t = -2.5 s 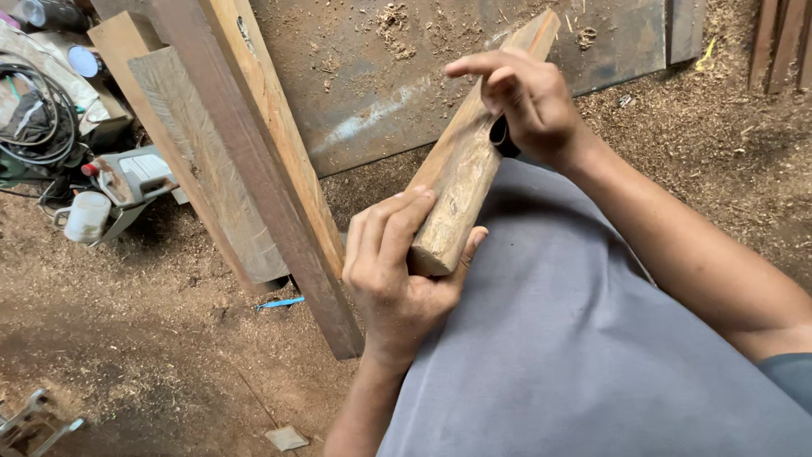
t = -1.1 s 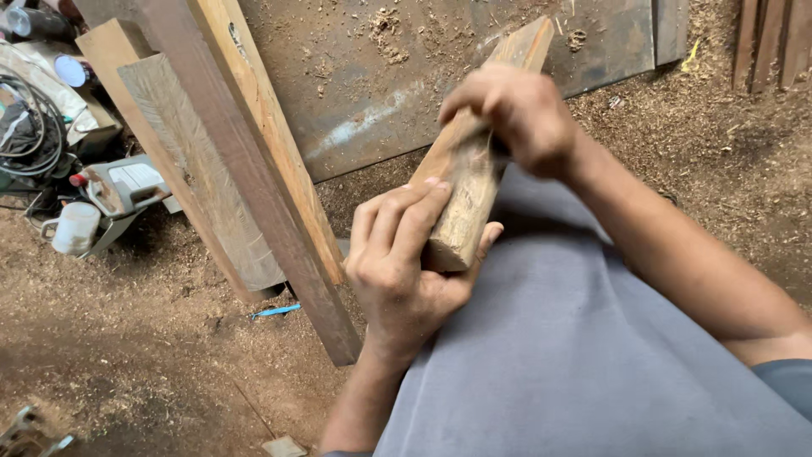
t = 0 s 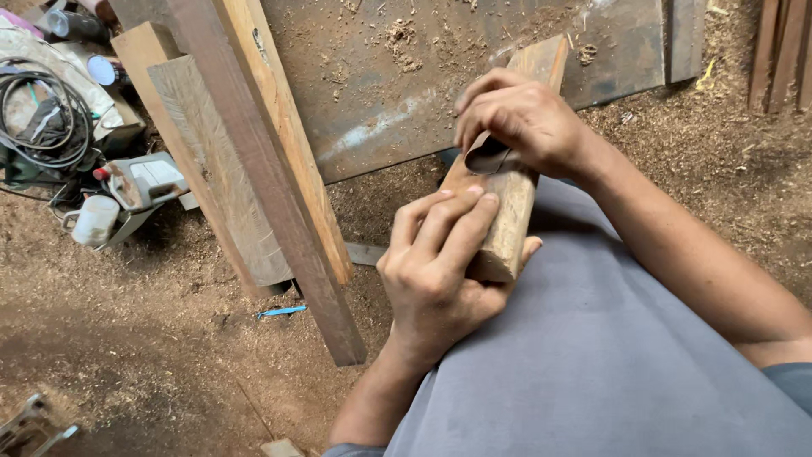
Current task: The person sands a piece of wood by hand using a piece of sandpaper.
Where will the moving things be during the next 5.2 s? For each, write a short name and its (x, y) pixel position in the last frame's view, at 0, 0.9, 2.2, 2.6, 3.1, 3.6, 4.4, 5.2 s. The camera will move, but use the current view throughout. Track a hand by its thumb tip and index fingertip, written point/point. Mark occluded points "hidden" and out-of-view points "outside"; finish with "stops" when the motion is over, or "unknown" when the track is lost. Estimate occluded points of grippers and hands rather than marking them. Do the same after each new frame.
shaped wooden block: (507, 171) (497, 156) (502, 151) (493, 151) (489, 151) (503, 158) stops
rolled dark sandpaper: (488, 152) (488, 173) (516, 114) (503, 116) (498, 118) (491, 155) (512, 148) (514, 147)
left hand: (532, 246)/(492, 198) (521, 239)/(469, 195) (516, 220)/(456, 188) (518, 216)/(454, 186) (516, 220)/(450, 193) (528, 227)/(469, 198) (534, 235)/(473, 204) (531, 223)/(463, 196)
right hand: (496, 118)/(472, 148) (478, 166)/(453, 151) (485, 78)/(479, 95) (474, 84)/(462, 107) (463, 106)/(465, 98) (480, 112)/(499, 136) (537, 153)/(463, 111) (534, 128)/(466, 130)

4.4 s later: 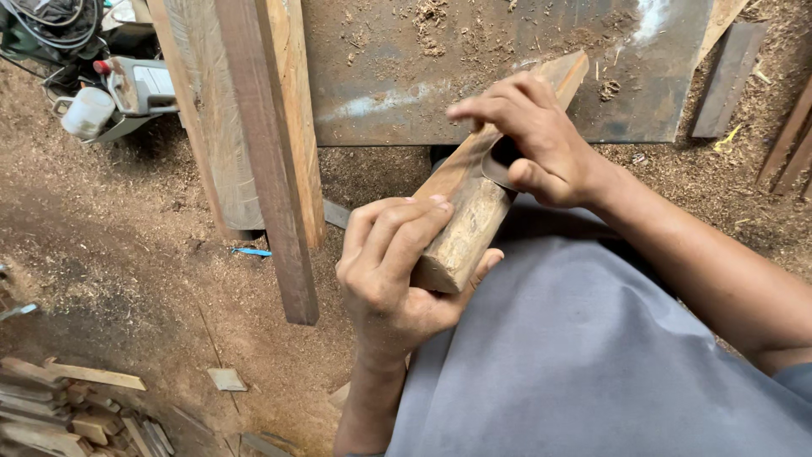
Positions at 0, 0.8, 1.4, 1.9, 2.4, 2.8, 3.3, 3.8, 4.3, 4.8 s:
rolled dark sandpaper: (504, 163) (505, 162) (494, 204) (501, 173) (498, 176) (503, 173) (480, 201) (493, 177) (504, 172) (494, 177)
right hand: (524, 175)/(466, 112) (527, 149)/(465, 131) (508, 191)/(462, 180) (480, 137)/(451, 154) (468, 135)/(449, 151) (478, 132)/(466, 156) (468, 152)/(461, 170) (476, 130)/(466, 157) (480, 131)/(471, 149) (494, 131)/(468, 161)

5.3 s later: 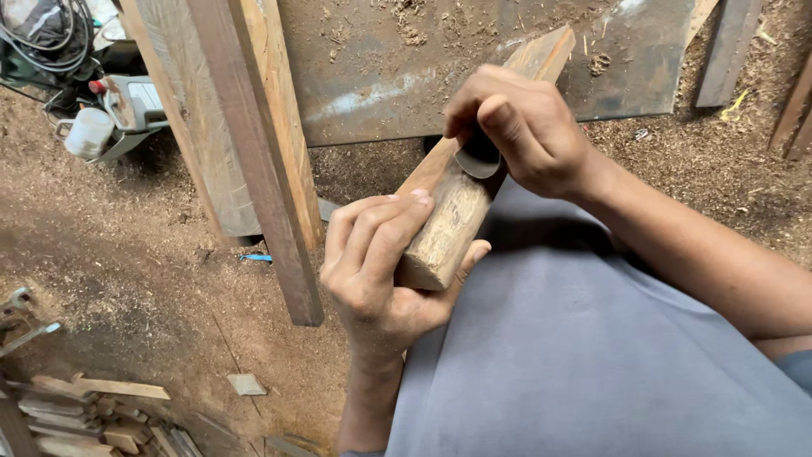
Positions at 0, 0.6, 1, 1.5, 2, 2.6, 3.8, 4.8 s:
rolled dark sandpaper: (478, 152) (485, 155) (473, 176) (481, 123) (456, 160) (474, 191) (456, 179) (457, 148)
right hand: (499, 111)/(463, 134) (451, 104)/(470, 124) (438, 129)/(461, 146) (477, 80)/(454, 112) (463, 129)/(439, 154) (476, 173)/(432, 169) (468, 178)/(418, 151) (472, 142)/(425, 115)

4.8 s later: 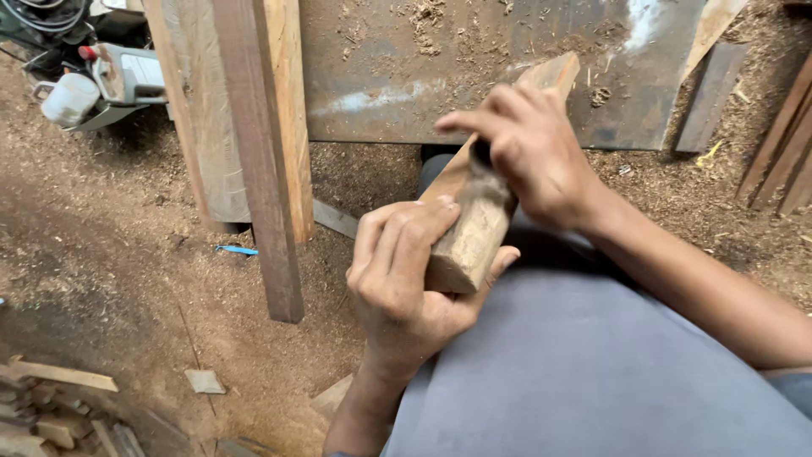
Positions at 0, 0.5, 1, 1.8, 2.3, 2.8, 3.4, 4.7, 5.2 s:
shaped wooden block: (495, 175) (498, 164) (489, 160) (481, 164) (496, 176) (505, 167) (505, 163) (485, 155) (483, 151)
rolled dark sandpaper: (485, 157) (512, 184) (526, 108) (524, 154) (529, 147) (517, 155) (537, 119) (510, 145) (505, 132)
left hand: (517, 256)/(451, 209) (519, 240)/(455, 195) (495, 220)/(428, 185) (494, 223)/(446, 168) (496, 253)/(466, 195) (491, 236)/(457, 174) (493, 244)/(461, 189) (479, 240)/(446, 183) (468, 226)/(432, 171)
right hand: (508, 151)/(452, 123) (549, 181)/(473, 153) (550, 60)/(487, 82) (559, 155)/(513, 138) (560, 137)/(497, 124) (571, 157)/(489, 135) (574, 92)/(502, 89) (540, 106)/(471, 114) (527, 123)/(474, 101)

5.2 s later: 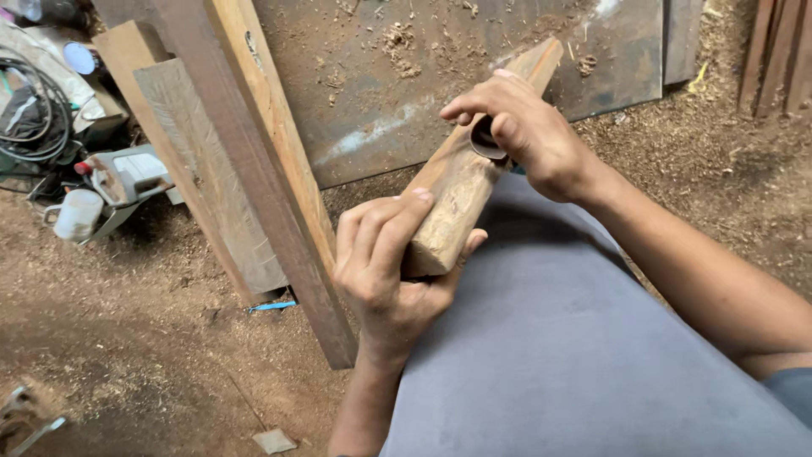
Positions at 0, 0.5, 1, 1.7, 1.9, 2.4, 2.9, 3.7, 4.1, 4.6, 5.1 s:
rolled dark sandpaper: (488, 137) (488, 130) (483, 132) (463, 184) (468, 202) (482, 188) (490, 172) (500, 151) (491, 158) (488, 133) (485, 147)
left hand: (479, 235)/(429, 196) (488, 234)/(434, 193) (485, 237)/(435, 193) (461, 222)/(427, 193) (473, 219)/(432, 196) (462, 217)/(432, 193) (482, 218)/(441, 196) (486, 216)/(434, 195) (492, 223)/(441, 197) (487, 223)/(428, 201) (497, 229)/(445, 199)
right hand: (506, 125)/(451, 114) (493, 113)/(457, 125) (484, 106)/(441, 97) (476, 183)/(417, 141) (478, 209)/(419, 161) (521, 209)/(444, 146) (511, 192)/(433, 143) (499, 116)/(442, 113) (481, 113)/(441, 123) (505, 112)/(440, 108) (519, 128)/(445, 132)

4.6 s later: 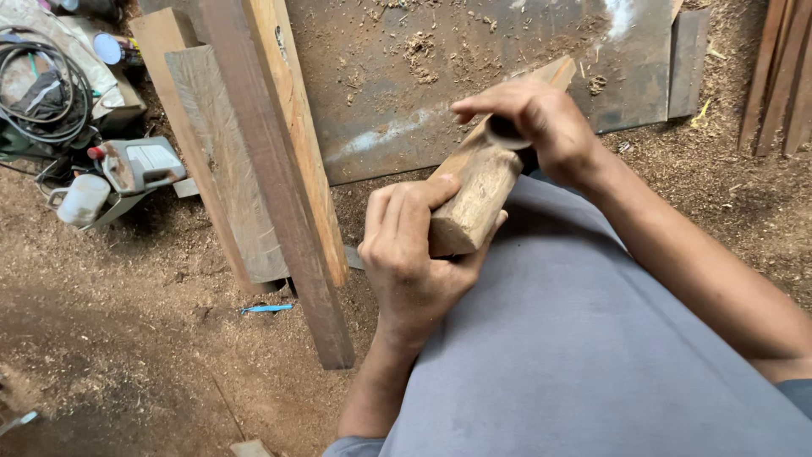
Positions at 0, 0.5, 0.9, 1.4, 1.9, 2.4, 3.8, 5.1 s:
shaped wooden block: (492, 160) (503, 163) (500, 160) (501, 160) (498, 157) (510, 164) (531, 186) (498, 158)
rolled dark sandpaper: (507, 131) (505, 142) (515, 143) (509, 176) (492, 182) (535, 134) (505, 175) (499, 162)
left hand: (501, 215)/(449, 187) (512, 220)/(467, 184) (519, 220)/(470, 187) (508, 219)/(467, 187) (472, 216)/(457, 179) (532, 224)/(485, 180) (532, 278)/(518, 224) (496, 222)/(441, 182)
right hand: (529, 107)/(460, 107) (544, 119)/(464, 129) (540, 116)/(466, 126) (545, 171)/(470, 151) (524, 166)/(432, 153) (565, 110)/(489, 112) (534, 177)/(466, 139) (533, 157)/(461, 135)

